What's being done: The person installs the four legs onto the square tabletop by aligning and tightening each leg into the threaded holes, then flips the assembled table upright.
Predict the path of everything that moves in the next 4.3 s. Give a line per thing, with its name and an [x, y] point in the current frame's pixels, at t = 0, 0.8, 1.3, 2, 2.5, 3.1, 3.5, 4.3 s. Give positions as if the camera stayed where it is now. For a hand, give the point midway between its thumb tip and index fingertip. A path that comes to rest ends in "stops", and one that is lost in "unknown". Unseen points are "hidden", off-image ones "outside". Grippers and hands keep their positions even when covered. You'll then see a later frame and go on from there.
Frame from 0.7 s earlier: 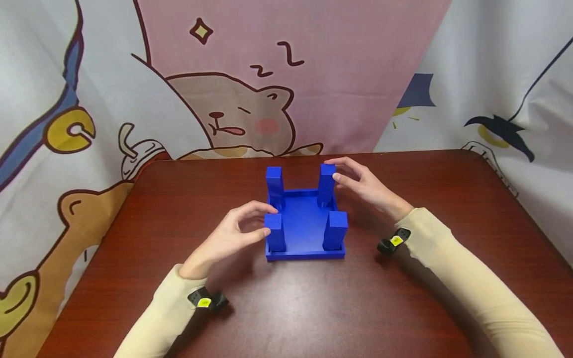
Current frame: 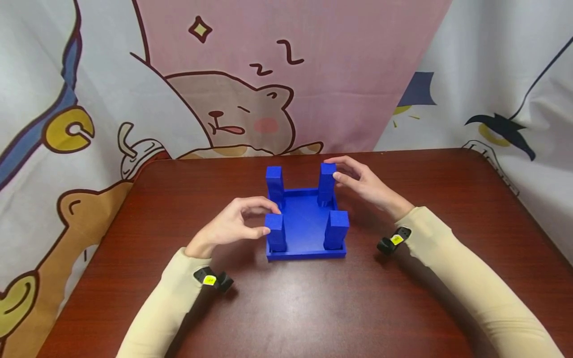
blue square toy table: [306, 222] [307, 221] [308, 214] [304, 212] [298, 207] [308, 197] [317, 191] [317, 185]
blue square table leg: [276, 232] [276, 229] [276, 205] [266, 188] [259, 176] [267, 165] [276, 155] [280, 142]
left hand: [281, 223] [282, 218] [282, 186] [269, 162] [259, 158] [265, 166] [283, 199] [282, 182]
right hand: [336, 168] [342, 168] [354, 181] [346, 208] [344, 199] [354, 180] [362, 176] [361, 175]

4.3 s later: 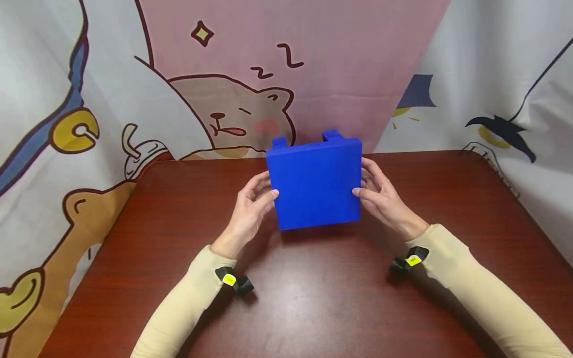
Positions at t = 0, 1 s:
blue square toy table: [316, 186] [312, 170]
left hand: [282, 183] [280, 166]
right hand: [359, 176] [352, 165]

